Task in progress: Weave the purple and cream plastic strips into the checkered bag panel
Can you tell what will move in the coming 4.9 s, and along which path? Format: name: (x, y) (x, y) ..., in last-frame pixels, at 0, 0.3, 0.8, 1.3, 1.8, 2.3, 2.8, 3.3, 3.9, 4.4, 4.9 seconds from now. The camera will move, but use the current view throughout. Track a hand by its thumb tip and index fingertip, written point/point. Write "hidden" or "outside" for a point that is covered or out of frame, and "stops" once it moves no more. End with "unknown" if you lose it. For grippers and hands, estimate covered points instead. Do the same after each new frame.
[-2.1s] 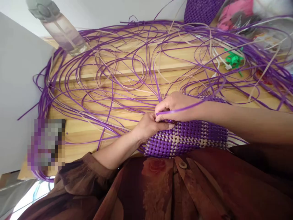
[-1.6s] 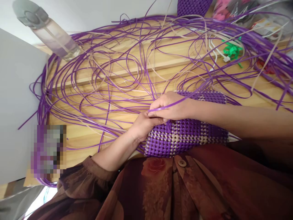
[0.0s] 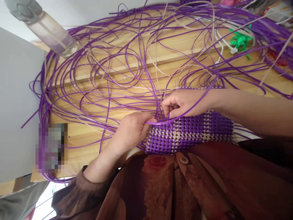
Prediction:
purple plastic weaving strip: (163, 122) (157, 124) (148, 122) (167, 118) (167, 117) (169, 126) (171, 129) (175, 127) (171, 127) (171, 126) (168, 102)
left hand: (154, 119)/(148, 128) (153, 126)/(145, 135) (141, 115)/(141, 124) (172, 124)/(166, 119) (172, 121)/(163, 122) (170, 122)/(162, 123) (169, 122)/(162, 124) (165, 115)/(155, 112) (174, 121)/(166, 123) (171, 120)/(168, 122) (171, 120)/(168, 122)
right hand: (170, 118)/(170, 118) (170, 118)/(170, 118) (172, 120)/(172, 119) (172, 119)/(170, 119) (172, 118)/(168, 116) (173, 130)/(174, 128) (176, 138)/(178, 138) (177, 135)/(180, 137) (170, 136)/(176, 137) (171, 115)/(173, 119) (165, 91)/(171, 92)

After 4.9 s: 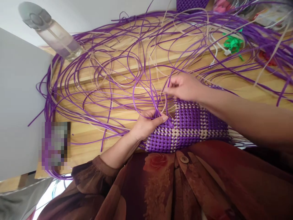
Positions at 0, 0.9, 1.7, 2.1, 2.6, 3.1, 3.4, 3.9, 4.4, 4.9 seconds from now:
purple and cream checkered woven panel: (190, 122) (187, 122) (186, 125) stops
purple plastic weaving strip: (167, 101) (171, 79) (160, 93) (179, 82) (165, 101) (166, 111) (167, 114) (166, 112) (165, 117) (162, 115)
left hand: (169, 117)/(167, 119) (167, 128)/(168, 122) (163, 131)/(165, 122) (163, 124)/(162, 118) (163, 124)/(163, 117) (164, 126)/(163, 117) (157, 124)/(153, 113) (160, 125)/(152, 128) (165, 126)/(165, 124) (171, 123)/(165, 122)
right hand: (164, 91)/(169, 92) (173, 74)/(174, 79) (159, 112)/(163, 113) (177, 90)/(182, 93) (166, 96)/(167, 96) (170, 110)/(171, 111) (171, 113)/(174, 117) (170, 112)/(170, 115) (161, 116)/(163, 114) (164, 113)/(160, 115)

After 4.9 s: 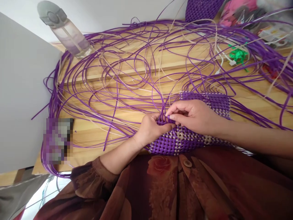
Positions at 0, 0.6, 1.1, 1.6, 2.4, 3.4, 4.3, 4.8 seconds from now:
purple and cream checkered woven panel: (191, 128) (191, 128) (190, 127) (191, 130) (191, 128) (190, 126) (192, 124) (193, 122)
purple plastic weaving strip: (168, 118) (173, 108) (190, 112) (167, 106) (170, 110) (170, 119) (176, 120) (177, 120)
left hand: (177, 126)/(171, 125) (175, 125)/(173, 122) (174, 125)/(170, 124) (174, 126)/(171, 123) (176, 125)/(170, 118) (174, 120)/(170, 121) (173, 119)/(167, 122) (176, 121)/(169, 122)
right hand: (171, 116)/(167, 118) (166, 118)/(166, 118) (177, 125)/(177, 124) (157, 118)/(160, 120) (174, 112)/(178, 112) (198, 106)/(213, 115) (173, 122)/(174, 121) (174, 123)/(175, 122)

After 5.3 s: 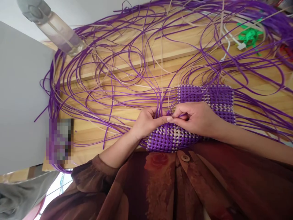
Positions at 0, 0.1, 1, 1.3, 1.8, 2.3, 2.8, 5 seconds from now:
purple and cream checkered woven panel: (192, 120) (193, 120) (190, 123) (189, 123) (189, 124) (189, 121) (188, 121) (188, 125)
purple plastic weaving strip: (177, 117) (177, 118) (171, 118) (171, 121) (166, 112) (168, 114) (166, 116) (119, 107)
right hand: (172, 120)/(175, 120) (172, 119)/(175, 120) (198, 131)/(183, 126) (178, 127)/(177, 131) (170, 109)/(169, 111) (181, 124)/(181, 124) (175, 134)/(174, 136) (138, 105)/(141, 103)

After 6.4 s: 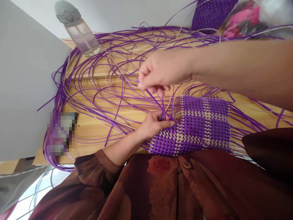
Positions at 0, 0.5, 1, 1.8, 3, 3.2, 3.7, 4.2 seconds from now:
purple plastic weaving strip: (153, 98) (154, 109) (160, 109) (169, 109) (164, 119) (161, 126) (155, 128) (160, 119)
left hand: (177, 123)/(170, 123) (176, 124)/(173, 122) (177, 123)/(170, 124) (176, 123)/(174, 116) (158, 120)/(155, 125) (158, 131)/(152, 138) (150, 124)/(146, 134) (168, 127)/(166, 118)
right hand: (139, 90)/(146, 95) (155, 111)/(159, 110) unknown

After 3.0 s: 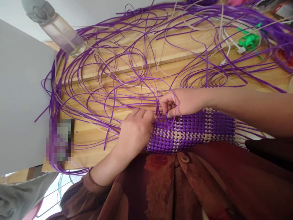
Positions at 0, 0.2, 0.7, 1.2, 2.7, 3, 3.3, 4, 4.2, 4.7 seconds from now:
purple plastic weaving strip: (160, 117) (158, 125) (151, 127) (155, 118) (157, 113) (156, 115) (157, 116) (166, 125) stops
left hand: (153, 119)/(151, 125) (154, 131)/(149, 139) (145, 124)/(143, 134) (163, 127)/(162, 116) (167, 121)/(158, 124) stops
right hand: (169, 117)/(167, 115) (169, 118)/(165, 116) (169, 120)/(166, 121) (171, 118)/(170, 120) (169, 114)/(170, 116) (174, 132)/(174, 130) (168, 129)/(171, 129) (176, 138)/(179, 141) (175, 138)/(176, 138) (167, 139)/(172, 142)

